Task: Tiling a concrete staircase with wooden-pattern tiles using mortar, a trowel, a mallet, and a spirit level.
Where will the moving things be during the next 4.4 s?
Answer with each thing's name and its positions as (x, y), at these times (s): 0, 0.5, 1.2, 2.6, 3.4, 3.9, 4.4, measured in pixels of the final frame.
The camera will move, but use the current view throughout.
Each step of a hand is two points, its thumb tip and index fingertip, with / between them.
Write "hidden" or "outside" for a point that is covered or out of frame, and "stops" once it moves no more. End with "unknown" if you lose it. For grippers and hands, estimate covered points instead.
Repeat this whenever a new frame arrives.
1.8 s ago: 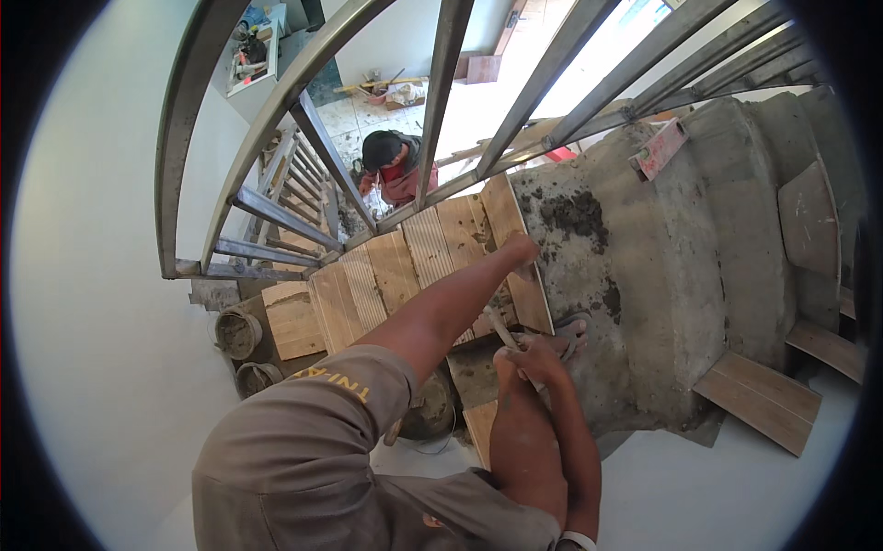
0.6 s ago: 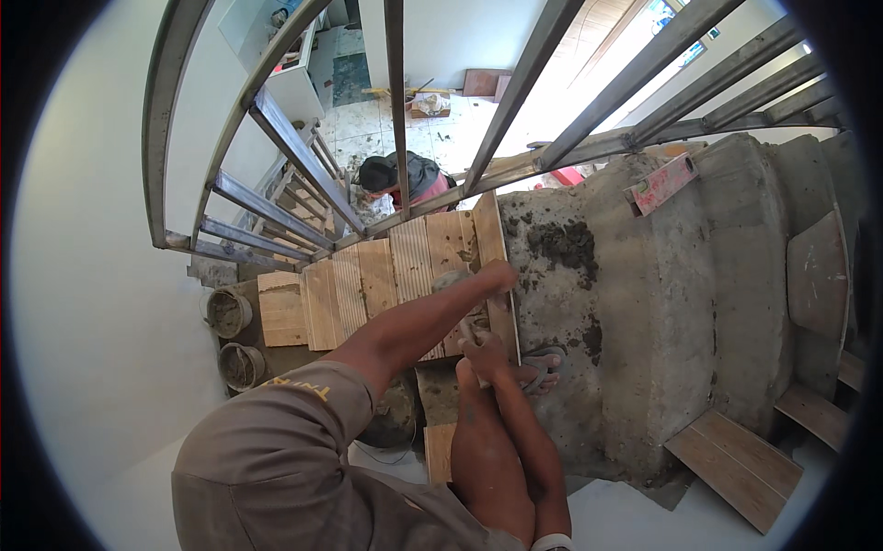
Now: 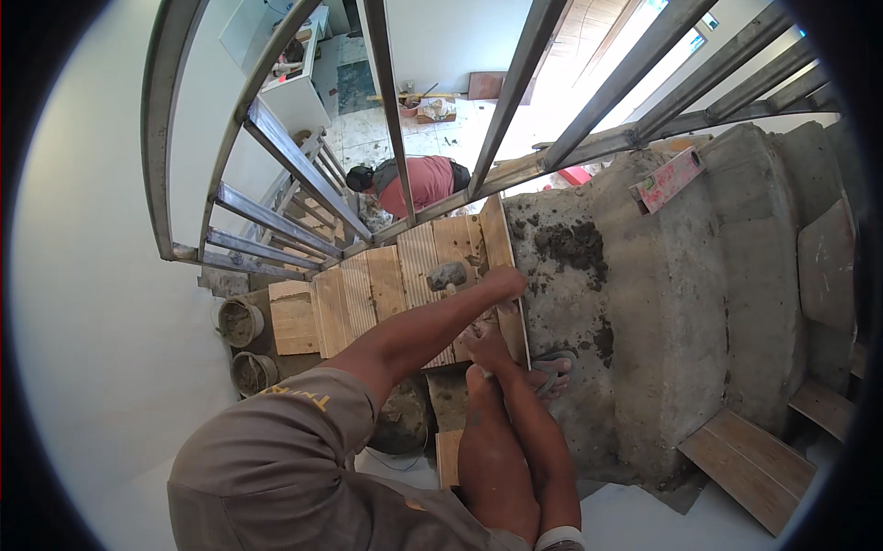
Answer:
rubber mallet with wooden handle: (451, 288) (448, 288) (478, 287) (502, 320) (492, 302) (466, 354) (459, 345)
left hand: (506, 312)/(508, 293) (515, 299)/(512, 290) (519, 286)/(508, 287) (340, 372)/(334, 363) (452, 331)/(445, 280) stops
right hand: (465, 332)/(470, 335) (465, 331)/(470, 330) (476, 331)/(484, 327) (502, 378)/(519, 363) (480, 353)/(498, 342) (439, 360)/(446, 366) (431, 358)/(434, 365)

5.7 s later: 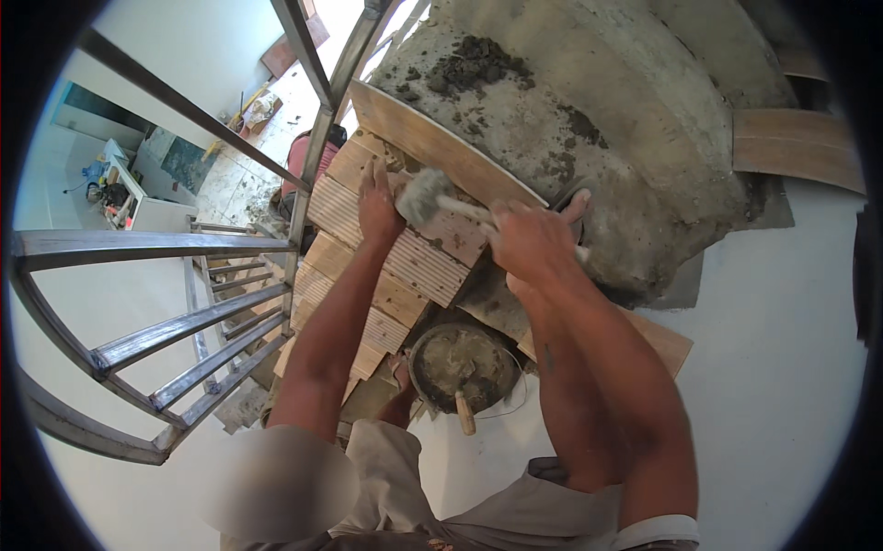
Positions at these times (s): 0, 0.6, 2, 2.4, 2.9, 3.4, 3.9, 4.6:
rubber mallet with wooden handle: (448, 204) (496, 248) (489, 239) (479, 208) (494, 214) (472, 221) (544, 213) (584, 151)
left hand: (410, 186)/(389, 158) (511, 179)/(514, 175) (461, 121)/(430, 114) (465, 134)/(451, 147) (461, 137)/(453, 144) (459, 153)/(444, 153) (445, 143)/(415, 144) (495, 21)/(443, 1)
right hand: (495, 231)/(509, 221) (530, 274)/(530, 253) (534, 260)/(523, 240) (509, 232)/(505, 223) (531, 238)/(525, 221) (499, 253)/(492, 238) (613, 241)/(598, 225) (607, 185)/(616, 184)

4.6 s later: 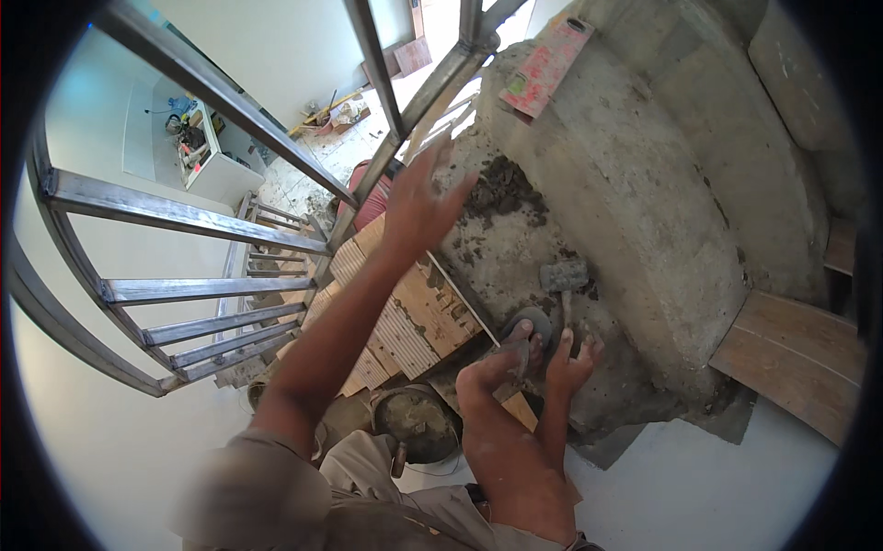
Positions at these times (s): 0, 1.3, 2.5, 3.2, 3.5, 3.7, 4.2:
red spirit level: (546, 67) (467, 333) (395, 258) (399, 254) (390, 249) (383, 240) (379, 233)
left hand: (479, 180)/(446, 140) (458, 390)/(441, 344) (413, 270)/(405, 260) (422, 263)/(419, 257) (421, 263)/(421, 258) (416, 261)/(412, 247) (414, 256)/(408, 245)
right hand: (571, 334)/(586, 331) (458, 349)/(464, 311) (511, 313)/(519, 307) (507, 319)/(514, 312) (509, 324)/(514, 319) (512, 331)/(517, 327) (508, 334)/(514, 332)

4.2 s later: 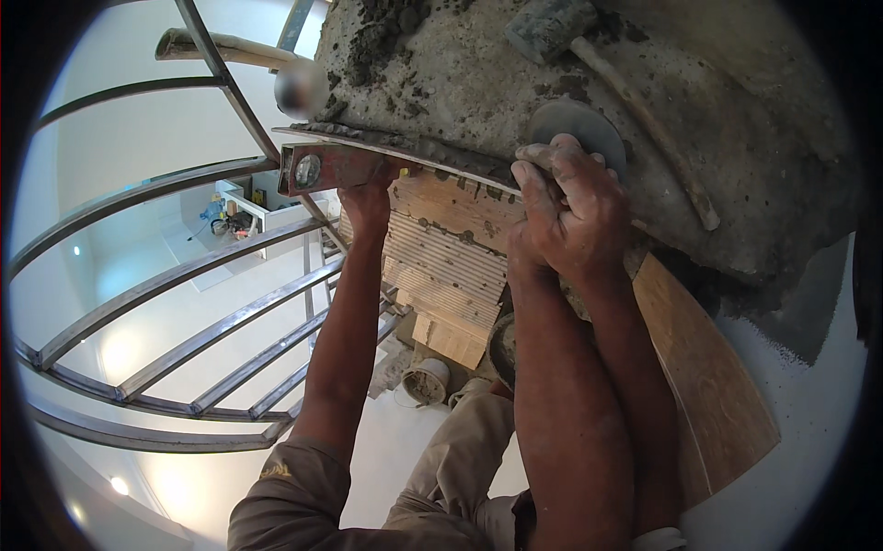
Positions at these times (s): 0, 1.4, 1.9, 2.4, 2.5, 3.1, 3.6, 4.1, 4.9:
rubber mallet with wooden handle: (596, 63) (596, 63) (596, 63) (612, 68) (612, 67) (611, 52) (425, 241) (442, 197) (457, 152)
red spirit level: (338, 168) (346, 166) (340, 171) (167, 144) hidden hidden hidden hidden hidden
left hand: (390, 162)/(382, 156) (395, 162)/(391, 158) (385, 167)/(387, 169) (327, 75)/(369, 85) outside (343, 152)/(357, 174) (276, 162)/(319, 182) (468, 117)/(487, 133) (483, 99)/(498, 122)
right hand: (528, 169)/(536, 160) (516, 198)/(517, 185) (526, 187)/(543, 168) (658, 145)/(683, 133) (653, 148)/(677, 136) (646, 179)/(669, 173) (473, 283)/(489, 249) (469, 239)/(477, 213) (510, 201)/(495, 179)

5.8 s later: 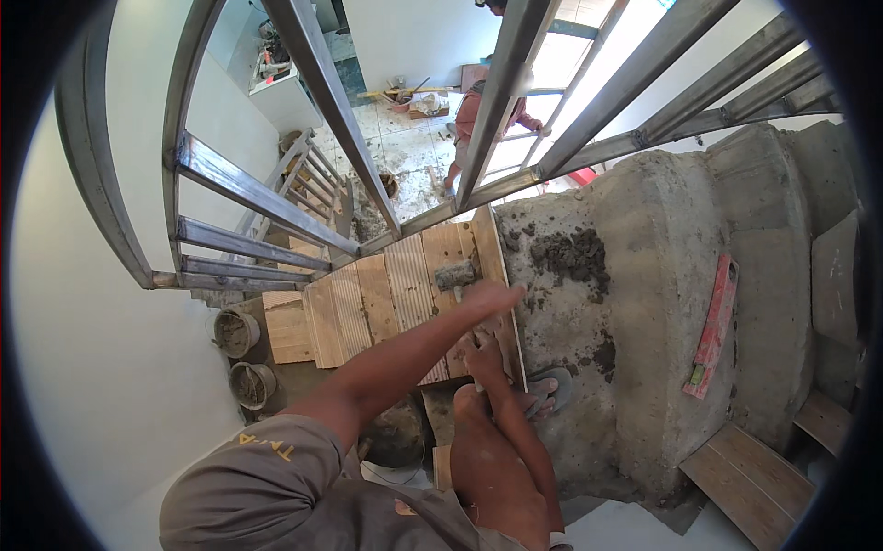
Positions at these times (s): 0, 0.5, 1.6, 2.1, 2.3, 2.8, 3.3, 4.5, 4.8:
rubber mallet with wooden handle: (457, 285) (462, 280) (458, 289) (459, 288) (460, 292) (468, 299) (458, 316) (473, 327) (477, 331)
left hand: (516, 295)/(503, 300) (515, 283)/(508, 288) (511, 288)/(502, 289) (509, 285)/(498, 285) (515, 286)/(497, 292) (434, 322)/(429, 282) (443, 350)/(438, 299) (449, 352)/(440, 291) (450, 353)/(441, 291)
right hand: (465, 342)/(469, 337) (465, 329)/(469, 335) (464, 339)/(465, 347) (464, 339)/(465, 351) (464, 341)/(466, 352) (466, 346)/(471, 350) (476, 371)/(477, 366) (487, 380)/(492, 365) (490, 382)/(493, 370)

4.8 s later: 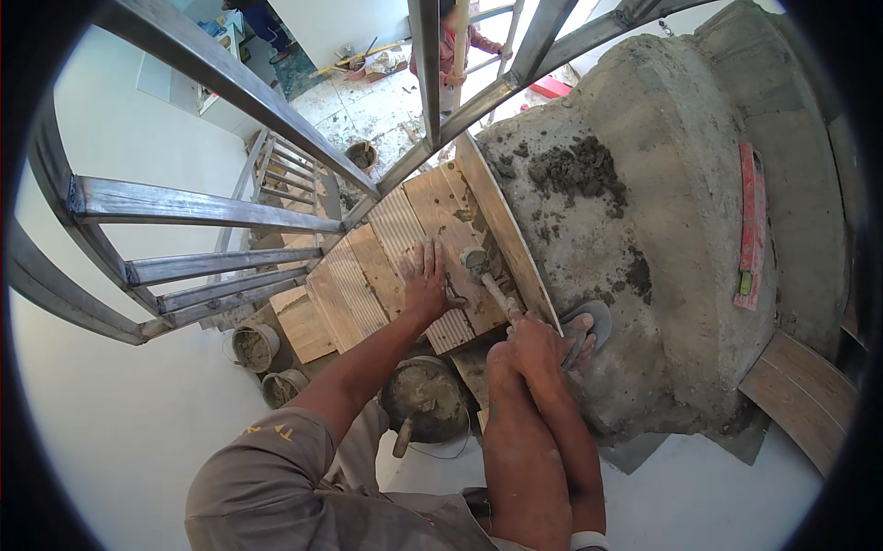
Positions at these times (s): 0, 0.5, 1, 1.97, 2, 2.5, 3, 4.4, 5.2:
rubber mallet with wooden handle: (487, 278) (485, 298) (484, 296) (454, 271) (455, 271) (479, 271) stops
left hand: (465, 308)/(437, 245) (432, 305)/(391, 280) (419, 292)/(407, 289) (407, 275)/(397, 272) stops
right hand: (516, 331)/(516, 317) (516, 344)/(519, 331) (508, 342)/(514, 320) (468, 312)/(476, 306) (468, 312)/(476, 307) (483, 310)/(492, 308) (480, 308)/(489, 306) (481, 306)/(488, 309) (486, 312)/(492, 310)

